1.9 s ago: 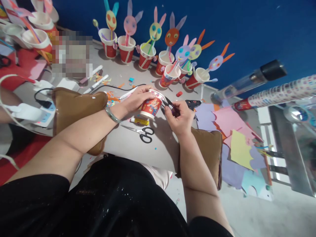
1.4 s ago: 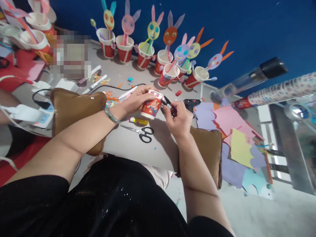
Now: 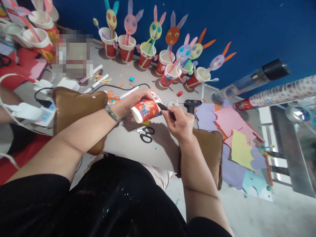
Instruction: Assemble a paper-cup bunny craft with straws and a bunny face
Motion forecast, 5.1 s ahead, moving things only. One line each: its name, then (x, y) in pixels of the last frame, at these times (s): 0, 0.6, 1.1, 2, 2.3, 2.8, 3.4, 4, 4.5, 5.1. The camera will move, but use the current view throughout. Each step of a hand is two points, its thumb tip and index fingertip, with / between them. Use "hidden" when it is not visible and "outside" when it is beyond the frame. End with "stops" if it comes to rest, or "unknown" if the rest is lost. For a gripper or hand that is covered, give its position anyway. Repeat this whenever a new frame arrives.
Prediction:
red printed paper cup: (146, 109) (146, 110) (145, 110) (147, 109) (153, 108) (160, 103) (161, 98) (160, 95) (158, 89) (157, 89)
small black thread snips: (166, 110) (166, 111) (166, 111) (170, 110) (178, 106) (173, 106) (172, 106) (171, 105) (169, 103) (168, 103)
left hand: (154, 97)/(150, 98) (154, 97)/(149, 99) (153, 100)/(150, 100) (155, 98)/(150, 98) (159, 97)/(153, 96) (162, 97)/(151, 96) (168, 102)/(152, 99) (168, 101)/(153, 100) (167, 104)/(154, 105) (165, 103)/(153, 105)
right hand: (162, 111)/(163, 111) (162, 112)/(164, 113) (161, 113)/(163, 114) (166, 111)/(167, 110) (172, 107)/(176, 106) (167, 105)/(171, 108) (167, 104)/(171, 109) (167, 105)/(170, 109) stops

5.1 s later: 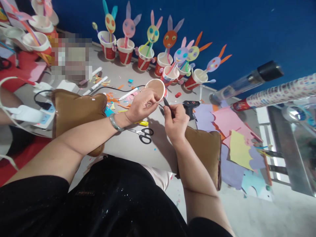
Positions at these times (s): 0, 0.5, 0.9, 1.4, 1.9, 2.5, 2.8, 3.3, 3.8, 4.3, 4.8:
red printed paper cup: (156, 91) (156, 91) (156, 92) (156, 92) (157, 92) (159, 97) (160, 98) (160, 99) (159, 102) stops
left hand: (164, 104)/(152, 106) (161, 104)/(152, 105) (163, 104)/(152, 106) (163, 105)/(152, 106) (163, 104)/(153, 105) (162, 102)/(157, 103) (162, 102)/(158, 103) (163, 103)/(157, 104) (162, 102)/(156, 104) (162, 101)/(153, 104) (163, 101)/(152, 103)

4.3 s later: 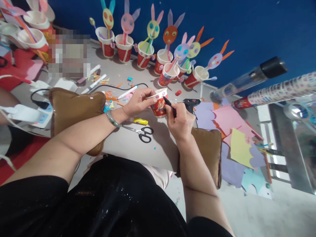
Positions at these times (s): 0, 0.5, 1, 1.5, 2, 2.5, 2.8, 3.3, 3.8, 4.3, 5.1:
red printed paper cup: (159, 103) (158, 102) (158, 102) (158, 103) (158, 105) (157, 106) (156, 107) (156, 110) (155, 112) (154, 111) (149, 116)
small black thread snips: (170, 106) (170, 105) (170, 106) (169, 106) (168, 106) (168, 106) (168, 107) (167, 107) (168, 108) (168, 108) (166, 112)
left hand: (162, 100)/(153, 103) (162, 99)/(152, 102) (161, 99)/(152, 103) (162, 100)/(151, 103) (162, 101)/(151, 104) (162, 103)/(150, 104) (161, 103)/(149, 105) (160, 104)/(148, 105) (158, 105)/(148, 105) (158, 102)/(148, 104) (153, 107)/(147, 107)
right hand: (166, 106)/(168, 108) (166, 106)/(169, 108) (165, 106)/(168, 107) (165, 107)/(168, 109) (165, 107)/(168, 110) (165, 108)/(168, 110) (164, 108)/(168, 111) (164, 109)/(167, 111) (165, 110)/(168, 112) (165, 110)/(168, 111) (161, 115)/(166, 114)

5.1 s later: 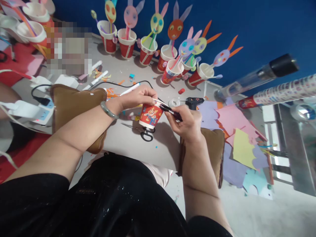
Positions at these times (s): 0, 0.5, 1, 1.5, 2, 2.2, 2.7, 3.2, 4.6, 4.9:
red printed paper cup: (151, 114) (146, 119) (142, 123) (140, 126) (139, 127) (139, 127) (150, 121) (154, 111) (165, 92) (164, 90)
small black thread snips: (169, 111) (166, 116) (162, 120) (161, 122) (160, 124) (160, 125) (188, 104) (181, 104) (191, 100) (189, 101)
left hand: (155, 105)/(149, 105) (153, 111)/(147, 112) (151, 116)/(143, 113) (150, 118)/(141, 113) (149, 119)/(141, 116) (150, 121)/(142, 115) (154, 111)/(149, 110) (156, 102)/(153, 104) (163, 95)/(158, 96) (163, 84)/(155, 89)
right hand: (164, 113)/(168, 113) (162, 117)/(165, 117) (159, 121)/(162, 122) (158, 124)/(161, 125) (158, 126)/(161, 126) (158, 126)/(160, 127) (183, 99)/(183, 103) (164, 106)/(175, 107) (179, 95)/(177, 104) (175, 95)/(169, 96)

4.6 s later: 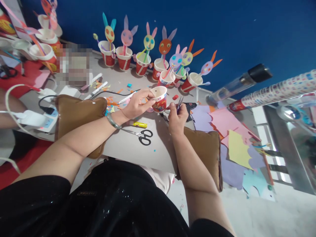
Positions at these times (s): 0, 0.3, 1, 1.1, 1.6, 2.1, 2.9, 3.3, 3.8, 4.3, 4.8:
red printed paper cup: (159, 99) (158, 97) (152, 97) (146, 88) (137, 77) (141, 82) (144, 85) (153, 95) stops
small black thread snips: (180, 105) (178, 106) (165, 108) (176, 105) (155, 118) (153, 121) stops
orange and yellow straws: hidden hidden (134, 112) (134, 112) (134, 112) (134, 112) (166, 99) (183, 84) (165, 94) (166, 95) (169, 91)
left hand: (157, 101)/(153, 103) (156, 92)/(150, 96) (156, 101)/(149, 83) (152, 93)/(141, 78) (141, 79)/(131, 72) (148, 84)/(136, 75) (152, 92)/(141, 78) (155, 103)/(150, 88) (157, 104)/(153, 90) stops
right hand: (172, 101)/(171, 109) (168, 101)/(164, 102) (155, 110)/(160, 104) (167, 103)/(169, 103) (154, 120)/(155, 121) (142, 120)/(142, 113) (172, 102)/(173, 102) (188, 86)/(191, 85) (166, 98)/(164, 96) (166, 98)/(164, 97) (165, 94)/(166, 92)

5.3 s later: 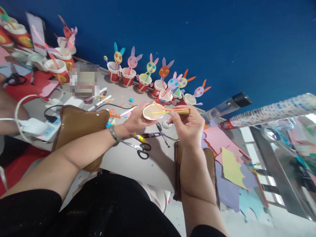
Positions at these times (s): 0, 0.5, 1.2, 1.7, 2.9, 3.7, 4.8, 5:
red printed paper cup: (154, 113) (153, 114) (152, 112) (150, 116) (149, 124) stops
orange and yellow straws: (172, 111) (166, 115) (169, 115) (173, 112) (170, 115) (169, 115) (171, 115) (168, 116)
left hand: (157, 121)/(155, 106) (158, 124)/(153, 107) (159, 125)/(155, 103) (157, 115)/(153, 111) (154, 110)/(152, 114) (153, 110)/(151, 113) (147, 108)/(150, 110) (154, 113)/(155, 109)
right hand: (171, 110)/(172, 109) (163, 116)/(165, 116) (166, 112)/(170, 113) (177, 109)/(184, 110) (169, 113)/(175, 113) (167, 113)/(173, 114) (171, 111)/(178, 113) (166, 113)/(174, 114)

